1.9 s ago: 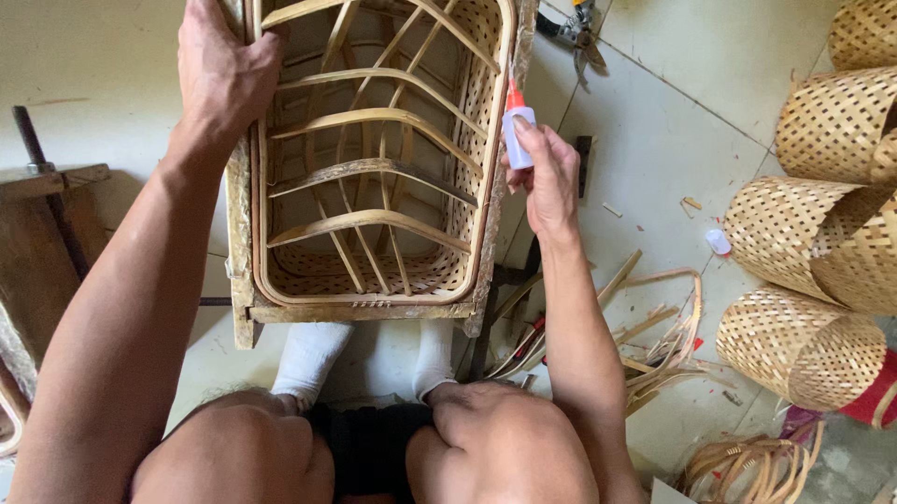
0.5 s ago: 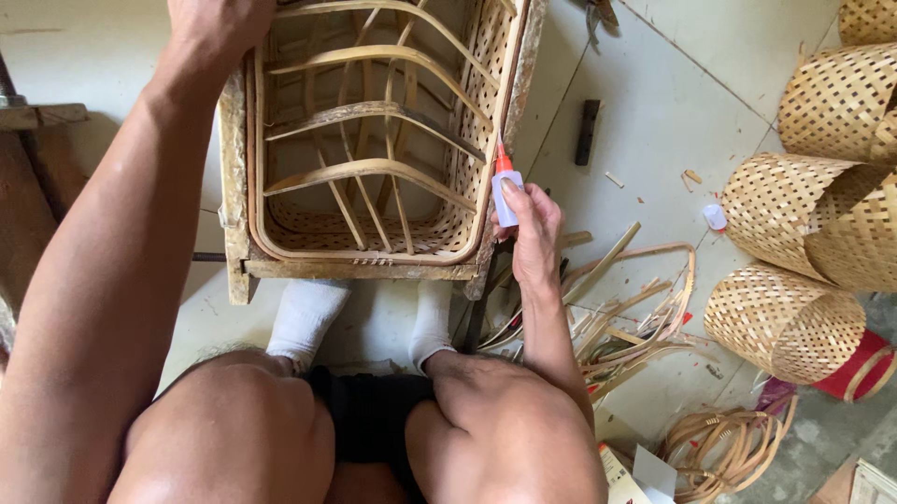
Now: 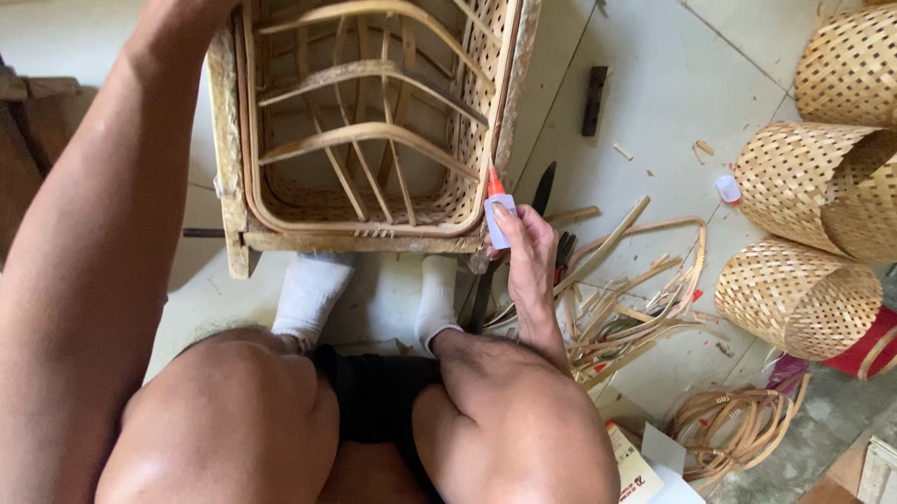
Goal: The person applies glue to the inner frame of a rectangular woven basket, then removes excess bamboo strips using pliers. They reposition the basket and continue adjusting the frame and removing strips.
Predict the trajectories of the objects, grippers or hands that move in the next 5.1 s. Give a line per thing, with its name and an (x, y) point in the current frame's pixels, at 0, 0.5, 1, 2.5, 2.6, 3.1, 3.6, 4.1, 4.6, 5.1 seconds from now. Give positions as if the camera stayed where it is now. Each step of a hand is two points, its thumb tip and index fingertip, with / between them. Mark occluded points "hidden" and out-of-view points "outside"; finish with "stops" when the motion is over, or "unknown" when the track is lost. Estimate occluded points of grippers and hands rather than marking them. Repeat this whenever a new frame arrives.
small glue bottle with red nozzle: (500, 216) (495, 290) (502, 283) (457, 281) (457, 284) (439, 293) (397, 295) (362, 291) (336, 242) (209, 209)
right hand: (504, 214)/(495, 223) (490, 289)/(487, 283) (498, 294)/(513, 267) (461, 293)/(460, 267) (459, 295)/(458, 269) (438, 300)/(439, 276) (402, 304)/(398, 278) (366, 300)/(357, 272) (345, 252)/(325, 221) (228, 201)/(184, 182)

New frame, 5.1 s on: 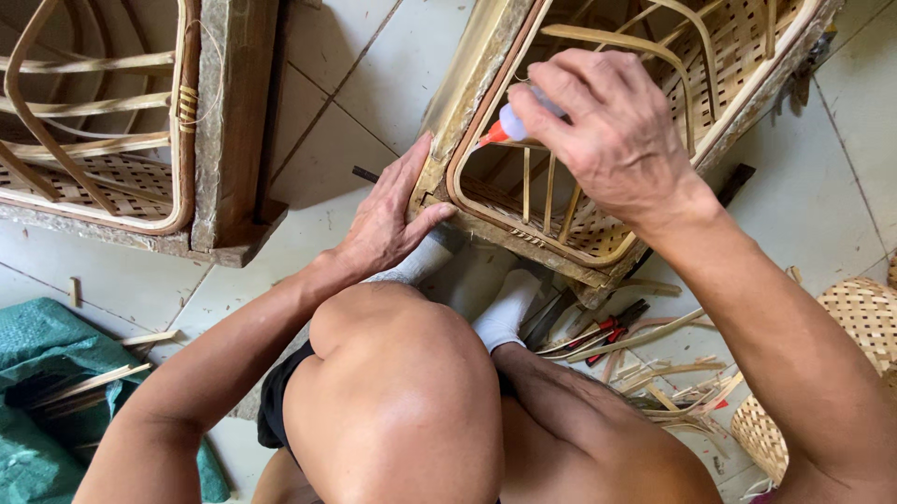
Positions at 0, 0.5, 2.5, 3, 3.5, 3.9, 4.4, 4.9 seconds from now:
small glue bottle with red nozzle: (517, 122) (536, 79) hidden hidden outside outside outside outside
left hand: (449, 212)/(425, 137) (455, 211)/(431, 134) (454, 203)/(434, 123) (452, 202)/(432, 122) (451, 203)/(433, 124) (454, 201)/(436, 123) (456, 203)/(441, 122) (451, 205)/(444, 127)
right hand: (539, 123)/(522, 89) (566, 63)/(557, 42) unknown

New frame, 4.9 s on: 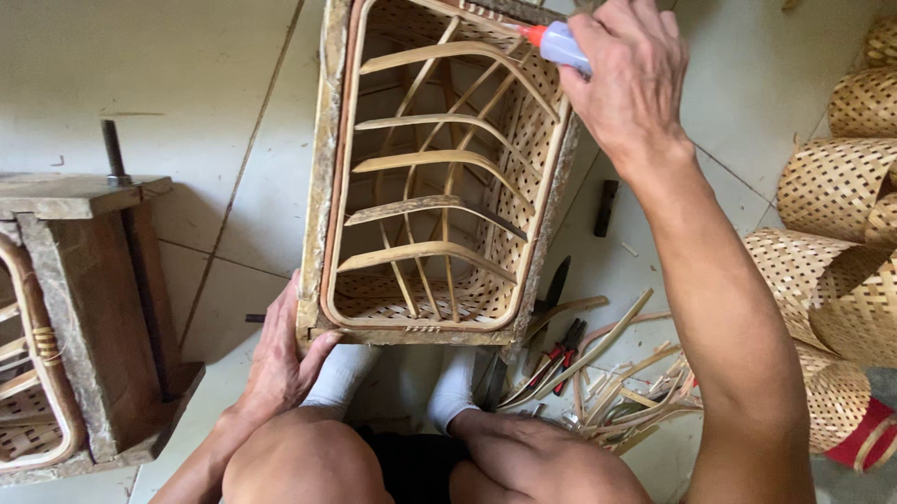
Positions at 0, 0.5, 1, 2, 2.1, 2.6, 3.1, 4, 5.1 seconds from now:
small glue bottle with red nozzle: (562, 45) (608, 69) (589, 189) (558, 242) (553, 272) (540, 301) (523, 371) (522, 375) (494, 391)
right hand: (576, 68)/(582, 42) (618, 90)/(625, 64) (596, 181)/(576, 181) (566, 248)/(549, 239) (560, 270)/(544, 260) (550, 301)/(534, 298) (520, 376)/(516, 362) (525, 382)/(532, 364) (495, 396)/(502, 378)

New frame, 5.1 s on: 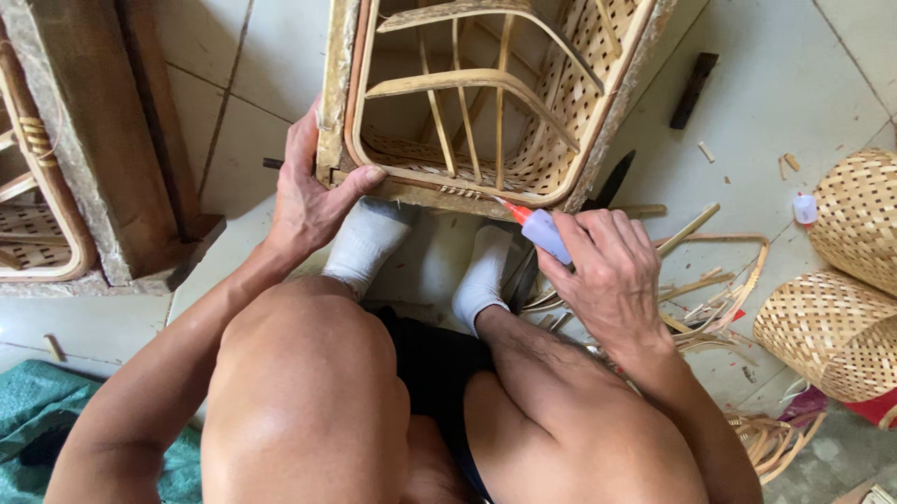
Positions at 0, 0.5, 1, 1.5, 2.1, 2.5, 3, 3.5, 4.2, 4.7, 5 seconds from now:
small glue bottle with red nozzle: (545, 234) (533, 234) (506, 225) (472, 221) (456, 191) (347, 82) (316, 42) outside outside outside outside
left hand: (381, 175)/(328, 94) (382, 178)/(326, 95) (361, 161)/(322, 98) (345, 158)/(318, 106) (321, 153)/(311, 105) (292, 147)/(308, 107) (302, 145)/(305, 104) (317, 145)/(311, 104) (319, 138)/(313, 96) (318, 130)/(313, 87) (316, 131)/(311, 85)
right hand: (544, 243)/(557, 215) (536, 244)/(543, 214) (507, 241)/(515, 206) (480, 235)/(485, 205) (461, 198)/(461, 160) (374, 73)/(333, 48) (327, 16)/outside outside outside unknown

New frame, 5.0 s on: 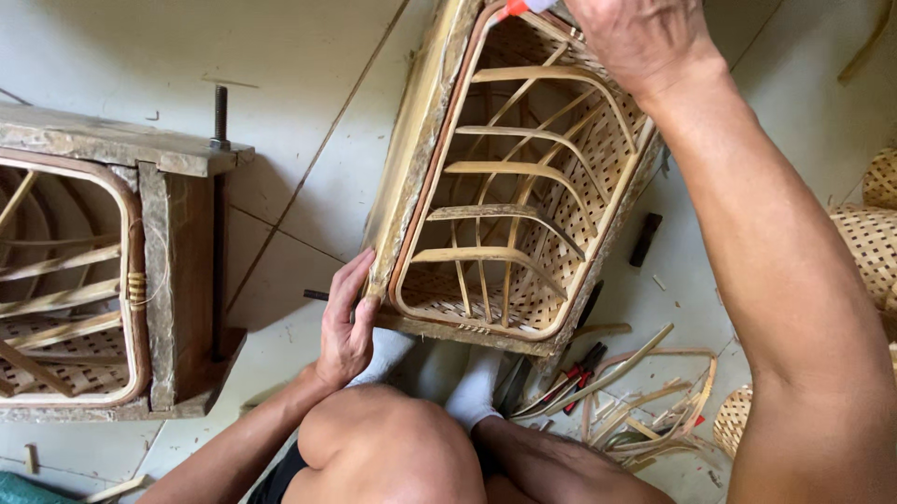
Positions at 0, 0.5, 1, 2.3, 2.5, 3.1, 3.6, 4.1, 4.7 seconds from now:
small glue bottle with red nozzle: (564, 65) (595, 41) (631, 54) (693, 114) (694, 205) (632, 254) (614, 307) (596, 328) (596, 430)
left hand: (370, 297)/(370, 259) (371, 299)/(369, 260) (372, 296)/(369, 259) (375, 293)/(374, 259) (380, 287)/(378, 253) (386, 286)/(379, 248) (378, 288)/(370, 251) (375, 299)/(370, 260) (426, 344)/(416, 298)

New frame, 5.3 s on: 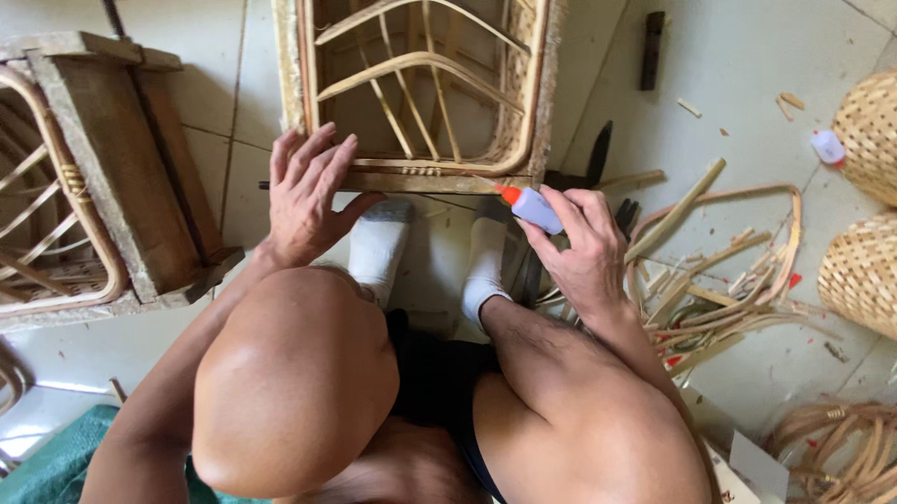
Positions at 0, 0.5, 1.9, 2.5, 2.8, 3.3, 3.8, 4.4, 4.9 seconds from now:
small glue bottle with red nozzle: (535, 209) (487, 192) (434, 175) (698, 133) (694, 136) (650, 157) stops
rectangular woven basket in pale wooden mold: (423, 42) (423, 42) (423, 42) (423, 42) (423, 42) (423, 42) outside (471, 37) (342, 95)
rectangular woven basket in dark wooden mold: (35, 189) (35, 189) (35, 189) (35, 189) (35, 189) outside (3, 242) outside outside
left hand: (378, 194)/(354, 137) (377, 198)/(333, 142) (302, 155)/(268, 117) (319, 152)/(270, 113) (296, 189)/(241, 149) (21, 296)/outside (36, 314)/(72, 318) outside outside
right hand: (527, 222)/(547, 188) (502, 209)/(503, 175) (469, 196)/(462, 158) (676, 127)/(695, 126) (673, 120)/(701, 118) (562, 179)/(585, 145) (523, 196)/(535, 172) (549, 232)/(558, 208) (427, 313)/(438, 265)

